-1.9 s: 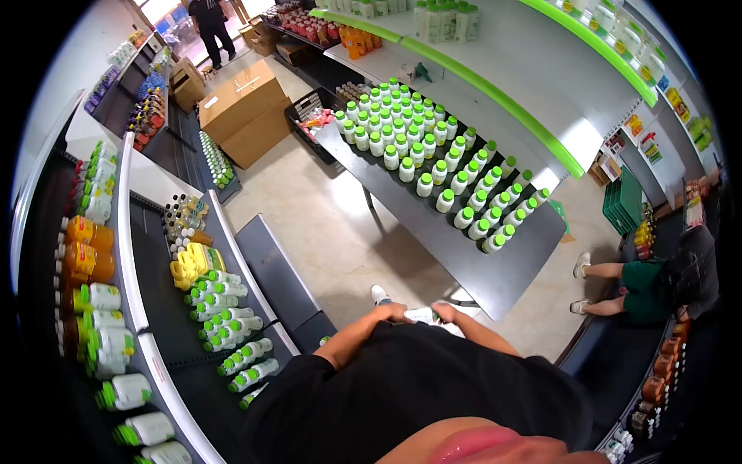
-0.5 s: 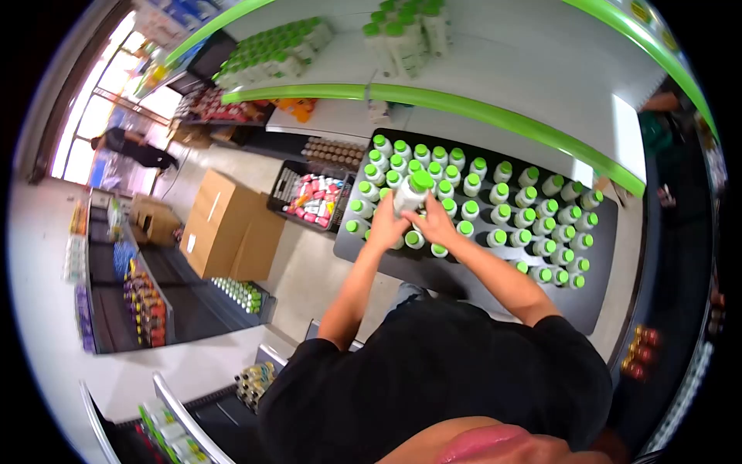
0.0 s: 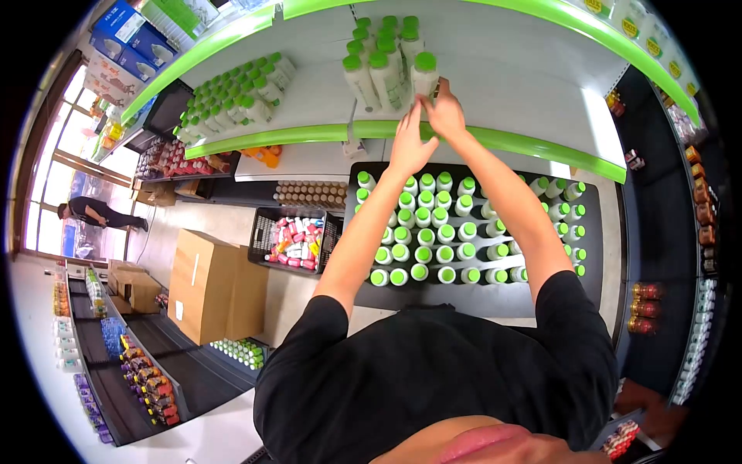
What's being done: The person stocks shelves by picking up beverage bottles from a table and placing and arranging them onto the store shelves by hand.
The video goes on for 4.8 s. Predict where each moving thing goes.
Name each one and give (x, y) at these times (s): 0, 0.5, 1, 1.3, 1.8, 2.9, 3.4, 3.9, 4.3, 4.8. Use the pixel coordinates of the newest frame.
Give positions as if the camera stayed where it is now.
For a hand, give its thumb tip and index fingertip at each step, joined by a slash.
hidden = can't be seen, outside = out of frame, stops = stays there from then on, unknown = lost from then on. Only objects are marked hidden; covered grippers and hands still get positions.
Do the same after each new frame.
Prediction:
white bottle with green cap: (424, 79) (410, 60) (410, 66) (410, 66) hidden hidden hidden hidden hidden hidden
left hand: (436, 140)/(415, 100) (424, 110)/(407, 81) (394, 228)/(395, 223) (436, 272)/(436, 269) (508, 320)/(512, 317) (555, 431)/(554, 428) (620, 395)/(619, 394) (624, 413)/(624, 412) (625, 429)/(624, 429) (608, 458)/(606, 463)
right hand: (421, 97)/(437, 82) (407, 77)/(424, 63) (478, 228)/(481, 222) (476, 293)/(478, 287) (558, 340)/(563, 334) (564, 431)/(562, 428) (622, 401)/(622, 400) (627, 414)/(626, 411) (622, 430)/(620, 429) (597, 435)/(594, 435)

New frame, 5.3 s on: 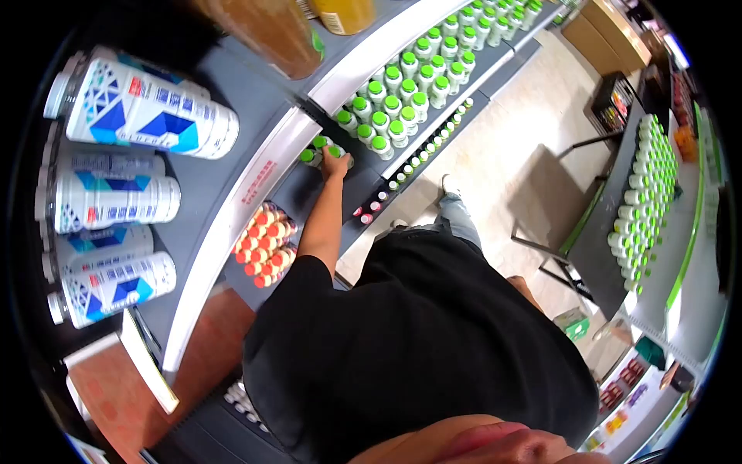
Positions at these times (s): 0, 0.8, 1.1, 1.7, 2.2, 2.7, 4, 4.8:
white bottle with green cap: (339, 155) (350, 189) (349, 192) (407, 183) (515, 167) (555, 197) (651, 149) (704, 192)
left hand: (348, 152)/(330, 144) (361, 187)/(346, 180) (360, 186)/(348, 182) (421, 194)/(411, 177) (531, 170)/(526, 171) (549, 203)/(547, 200) (654, 139)/(659, 142) (697, 169)/(706, 175)
right hand: (506, 278)/(505, 279) (383, 185)/(378, 174) (350, 198)/(348, 182) (410, 187)/(414, 176) (532, 148)/(531, 155) (582, 194)/(572, 201) (653, 139)/(653, 144) (706, 179)/(707, 188)

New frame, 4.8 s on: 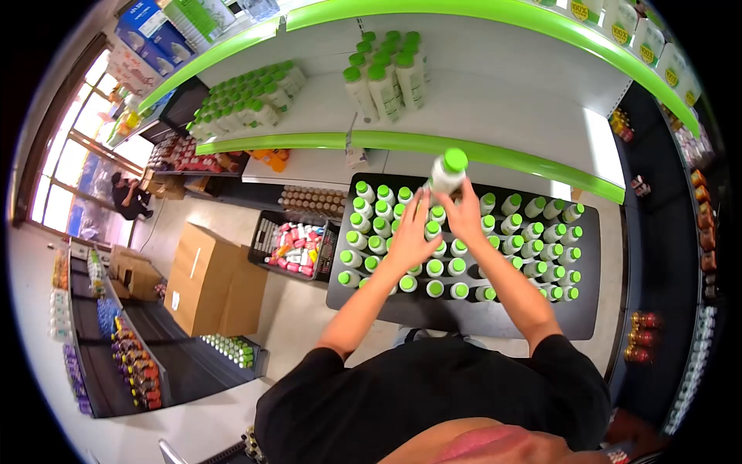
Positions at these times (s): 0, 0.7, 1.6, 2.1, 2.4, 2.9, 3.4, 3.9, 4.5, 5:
white bottle with green cap: (448, 173) (404, 93) hidden hidden hidden hidden hidden hidden hidden hidden
left hand: (439, 235)/(425, 191) (424, 151)/(405, 117) (486, 362)/(500, 353) outside (492, 454)/(494, 458) (554, 434)/(554, 439) (572, 418)/(571, 422) (596, 367)/(595, 367) (598, 356)/(595, 357) (626, 392)/(623, 394)
right hand: (439, 194)/(448, 178) (405, 109)/(419, 93) outside unknown

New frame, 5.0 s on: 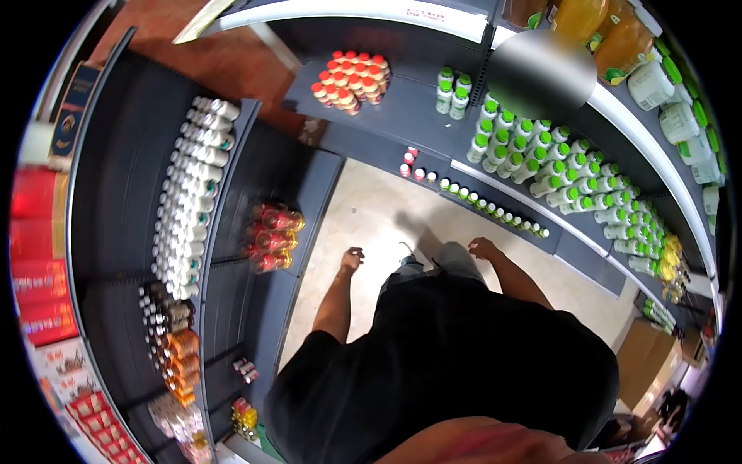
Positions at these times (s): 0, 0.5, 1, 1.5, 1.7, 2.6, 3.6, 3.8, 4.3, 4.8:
white bottle with green cap: (444, 97) (444, 97) (444, 97) (446, 102) (442, 105) (421, 126) (475, 306) (462, 323) (483, 349) (564, 395)
left hand: (360, 252)/(363, 247) (408, 201)/(404, 200) (434, 111)/(432, 98) (447, 104)/(439, 91) (442, 113)/(436, 103) (420, 140)/(426, 131) (456, 295)/(457, 293) (456, 309)/(458, 307) (496, 354)/(500, 349) (583, 389)/(575, 391)
right hand: (467, 250)/(467, 244) (484, 228)/(484, 227) (476, 270)/(473, 270) (403, 261)/(404, 263) (420, 250)/(420, 249) (418, 130)/(428, 125) (492, 312)/(485, 315) (469, 342)/(462, 332) (465, 358)/(469, 344) (546, 408)/(550, 396)

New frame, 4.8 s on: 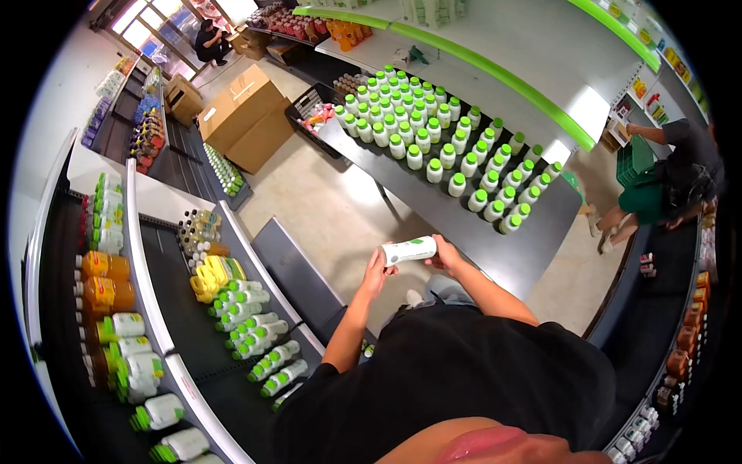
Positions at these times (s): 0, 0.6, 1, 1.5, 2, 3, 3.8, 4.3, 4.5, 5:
white bottle with green cap: (409, 249) (398, 160) (400, 118) (449, 52) (465, 10) (472, 2) (472, 2) hidden hidden hidden
left hand: (384, 253)/(392, 246) (369, 163)/(383, 165) (378, 117)/(385, 122) (425, 62)/(430, 60) (451, 31)/(453, 18) (473, 33)/(475, 21) (458, 34)/(462, 27) (413, 215)/(424, 219) (434, 240)/(446, 245) (390, 331)/(386, 339)
right hand: (434, 236)/(425, 246) (414, 150)/(417, 146) (406, 122)/(412, 114) (431, 50)/(448, 46) (453, 13)/(471, 9) (464, 10)/(481, 7) (411, 144)/(419, 145) (446, 281)/(446, 284) (417, 323)/(414, 324) (342, 315)/(340, 312)

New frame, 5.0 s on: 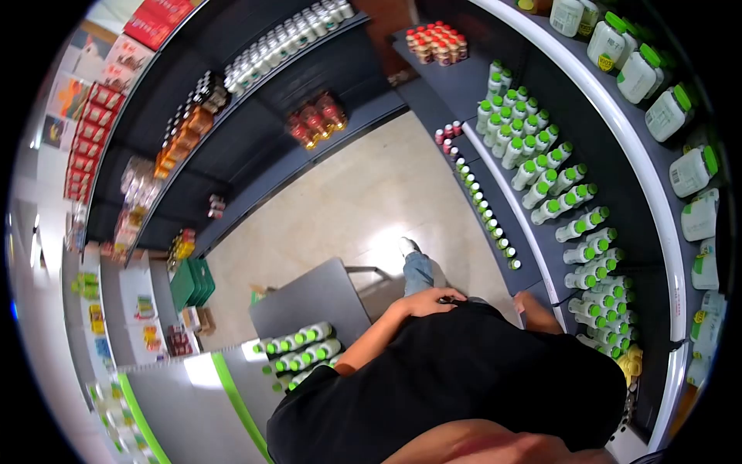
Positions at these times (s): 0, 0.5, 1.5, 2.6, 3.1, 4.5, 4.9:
white bottle with green cap: (494, 86) (494, 86) (489, 78) (452, 83) (446, 105) (415, 324) (435, 379)
left hand: (454, 309)/(463, 298) (410, 201)/(423, 195) (409, 63)/(415, 65) (443, 85)/(460, 85) (436, 106)/(454, 109) (431, 307)/(428, 322) (444, 363)/(442, 376)
right hand: (511, 303)/(512, 306) (465, 218)/(464, 219) (485, 76)/(493, 72) (450, 85)/(460, 88) (443, 96)/(450, 107) (403, 335)/(401, 329) (432, 372)/(422, 387)

